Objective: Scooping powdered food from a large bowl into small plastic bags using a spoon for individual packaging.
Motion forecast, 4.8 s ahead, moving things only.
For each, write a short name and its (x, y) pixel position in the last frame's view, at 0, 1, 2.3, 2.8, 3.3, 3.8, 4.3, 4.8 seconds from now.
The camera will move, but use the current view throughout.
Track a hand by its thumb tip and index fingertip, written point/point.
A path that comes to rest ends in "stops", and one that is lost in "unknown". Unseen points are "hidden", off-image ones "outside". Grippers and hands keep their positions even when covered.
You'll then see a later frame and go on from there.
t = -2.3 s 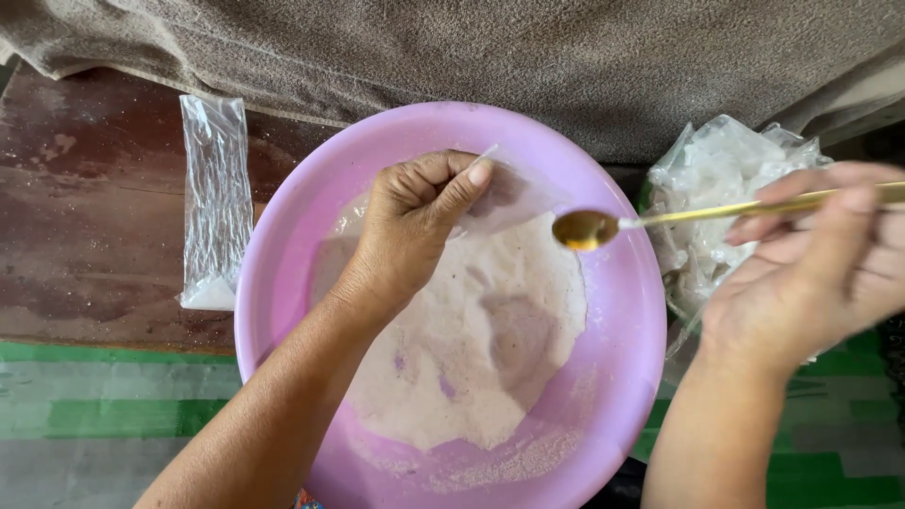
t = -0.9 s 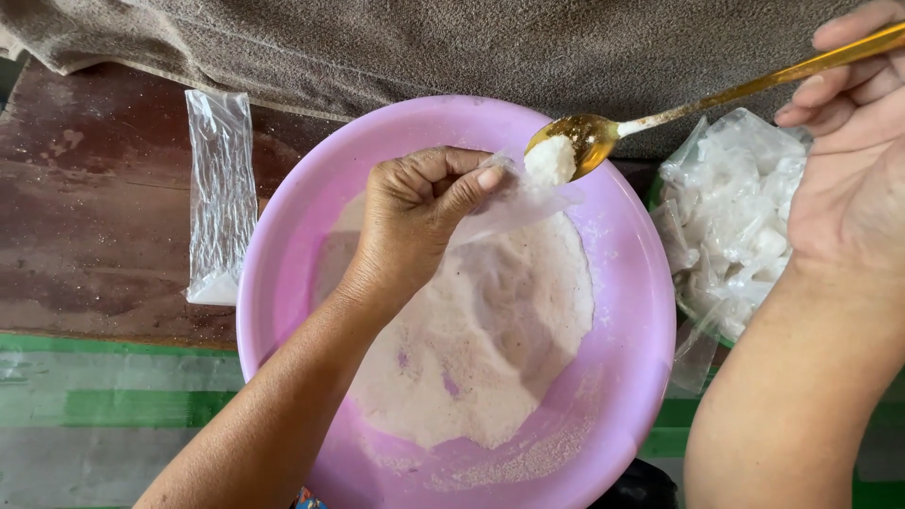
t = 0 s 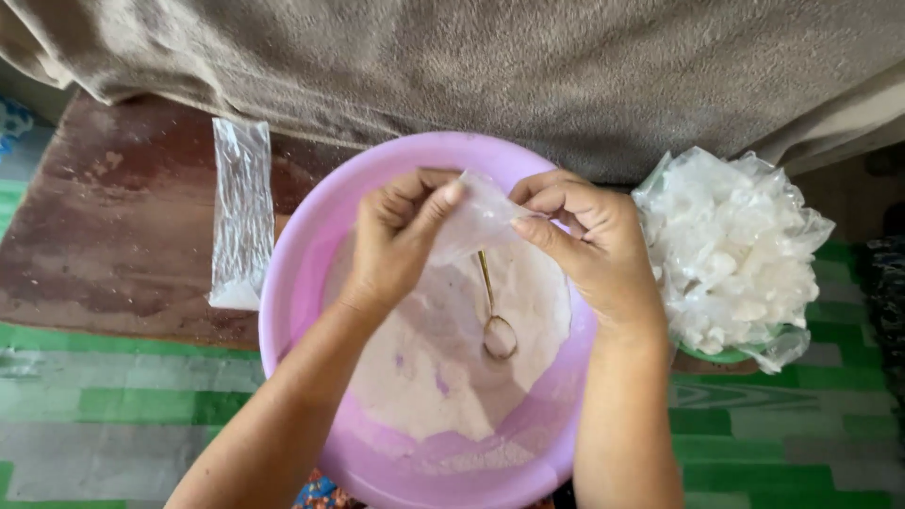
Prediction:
small clear plastic bag: (478, 219) (561, 190) (465, 277) (523, 275) (508, 278) (521, 308) (811, 259) hidden
left hand: (453, 188)/(461, 189) (511, 270)/(518, 272) (453, 237)/(449, 233) (498, 288)/(501, 283) (483, 295)/(505, 277) (510, 329)/(502, 350) (402, 276)/(409, 229) (230, 168)/(186, 163)
right hand: (514, 223)/(521, 228) (623, 196)/(624, 180) (510, 302)/(515, 324) (552, 259)/(548, 246) (490, 306)/(500, 308) (505, 320)/(511, 319) (790, 292)/(807, 281) (550, 251)/(541, 227)

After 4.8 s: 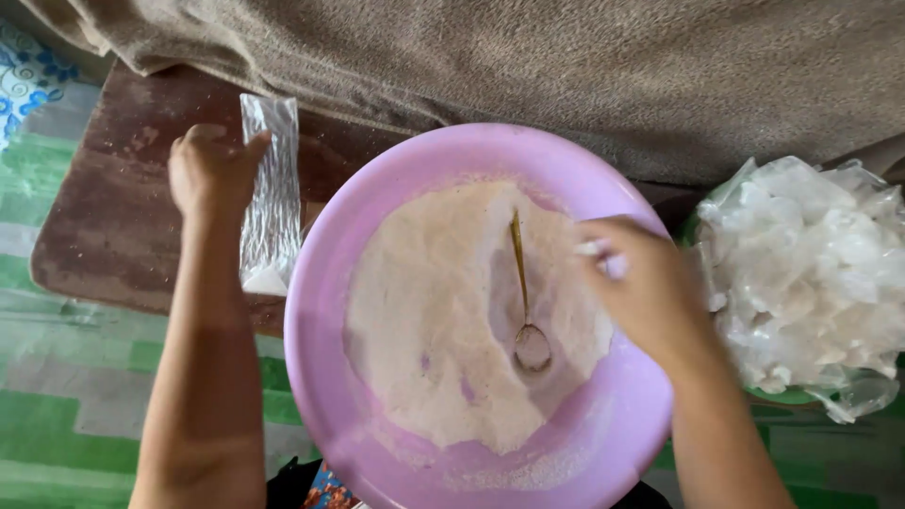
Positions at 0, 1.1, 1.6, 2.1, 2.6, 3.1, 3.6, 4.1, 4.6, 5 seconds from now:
gold long-handled spoon: (525, 294) (568, 339) (714, 337) (738, 336) (721, 320) (629, 295) (685, 277) (636, 275) (609, 328) (609, 328)
small clear plastic bag: (271, 195) (507, 313) (490, 312) (480, 326) (484, 300) (489, 303) (492, 307) (492, 292) (507, 305) (541, 286)
left hand: (263, 145)/(219, 138) (476, 312)/(478, 311) (473, 316)/(461, 299) (475, 327)/(479, 298) (463, 298)/(464, 286) (467, 301)/(469, 281) (467, 305)/(470, 278) (467, 298)/(470, 274) (488, 309)/(492, 280) (557, 373)/(552, 326)
right hand: (597, 260)/(589, 233) (582, 289)/(565, 308) (778, 297)/(752, 288) (815, 269)/(776, 264) (791, 282)/(766, 271) (677, 261)/(670, 256) (765, 239)/(757, 229) (686, 245)/(698, 219) (553, 322)/(556, 327) (628, 339)/(626, 338)

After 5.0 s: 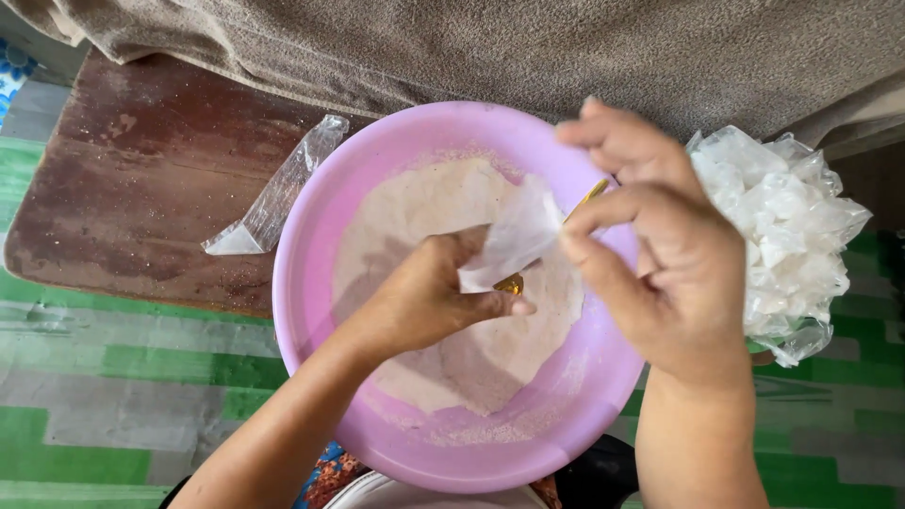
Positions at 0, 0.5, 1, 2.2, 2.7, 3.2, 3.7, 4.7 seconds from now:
gold long-handled spoon: (566, 223) (566, 223) (566, 223) (566, 223) (566, 223) (566, 223) (529, 219) (508, 200)
small clear plastic bag: (512, 238) (562, 234) (499, 239) (489, 224) (683, 231) hidden hidden hidden
small clear plastic bag: (279, 192) (279, 192) (279, 192) (279, 192) (279, 192) (279, 192) (266, 161) (451, 194)
left hand: (528, 312)/(523, 273) (507, 289)/(497, 283) (446, 204)/(450, 203) (482, 228)/(483, 233) (442, 207)/(443, 181) (247, 198)/(230, 173) (269, 217)/(262, 216) (442, 265)/(450, 238)
right hand: (580, 242)/(578, 242) (559, 207)/(538, 244) (550, 273)/(541, 279) (502, 230)/(507, 230) (721, 246)/(737, 227) unknown

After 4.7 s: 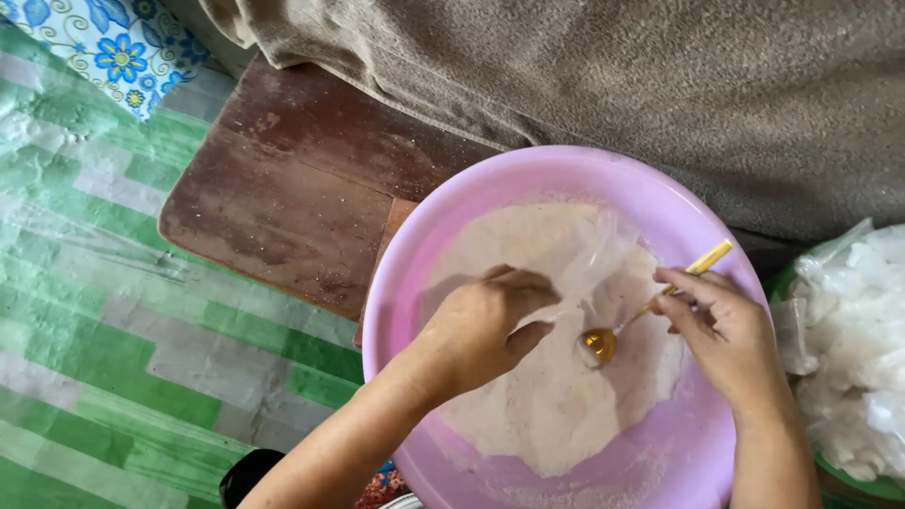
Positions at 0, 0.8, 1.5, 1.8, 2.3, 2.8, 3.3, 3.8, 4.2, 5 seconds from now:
gold long-handled spoon: (656, 300) (670, 285) (668, 297) (654, 308) (683, 309) (746, 296) (814, 320) (830, 306) (759, 305) (858, 275)
small clear plastic bag: (580, 269) (518, 332) (662, 298) (645, 299) (671, 294) (641, 294) (639, 310) (624, 321) (602, 300) (611, 307)
left hand: (541, 324)/(554, 297) (486, 316)/(533, 278) (611, 335)/(627, 307) (597, 319)/(616, 295) (642, 308)/(641, 297) (618, 288)/(619, 266) (622, 302)/(621, 286) (632, 302)/(649, 282) (608, 266)/(619, 266) (611, 289)/(632, 255)
right hand: (665, 301)/(660, 274) (685, 285)/(673, 263) (711, 301)/(688, 274) (669, 304)/(669, 303) (702, 296)/(697, 294) (783, 283)/(904, 251) outside outside (852, 279)/(844, 268) outside

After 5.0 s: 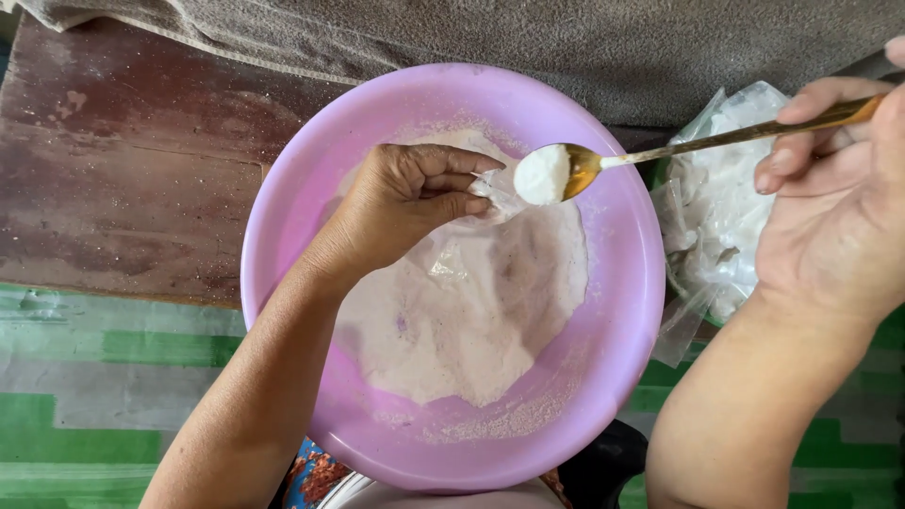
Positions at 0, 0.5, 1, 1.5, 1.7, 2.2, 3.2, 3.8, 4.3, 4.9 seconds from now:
gold long-handled spoon: (700, 144) (716, 191) (508, 298) stops
small clear plastic bag: (474, 226) (475, 220) (508, 234) (495, 241) (507, 241) (548, 262) (556, 200) (454, 229) (513, 201) (501, 218)
left hand: (487, 210)/(501, 171) (486, 206)/(499, 177) (494, 234)/(511, 204) (487, 243)/(494, 197) (488, 252)/(483, 197) (495, 280)/(487, 189) (480, 256)/(463, 257) (471, 183)/(463, 184) (488, 269)/(494, 261) (499, 246)/(492, 234)
right hand: (903, 93)/(881, 55) outside/(831, 227) (609, 248)/(613, 187) (525, 258)/(534, 246) (546, 262)/(550, 251) (623, 260)/(628, 267) (564, 162)/(541, 202) (485, 241)/(480, 251) (497, 189)/(507, 199) (499, 206)/(502, 214)

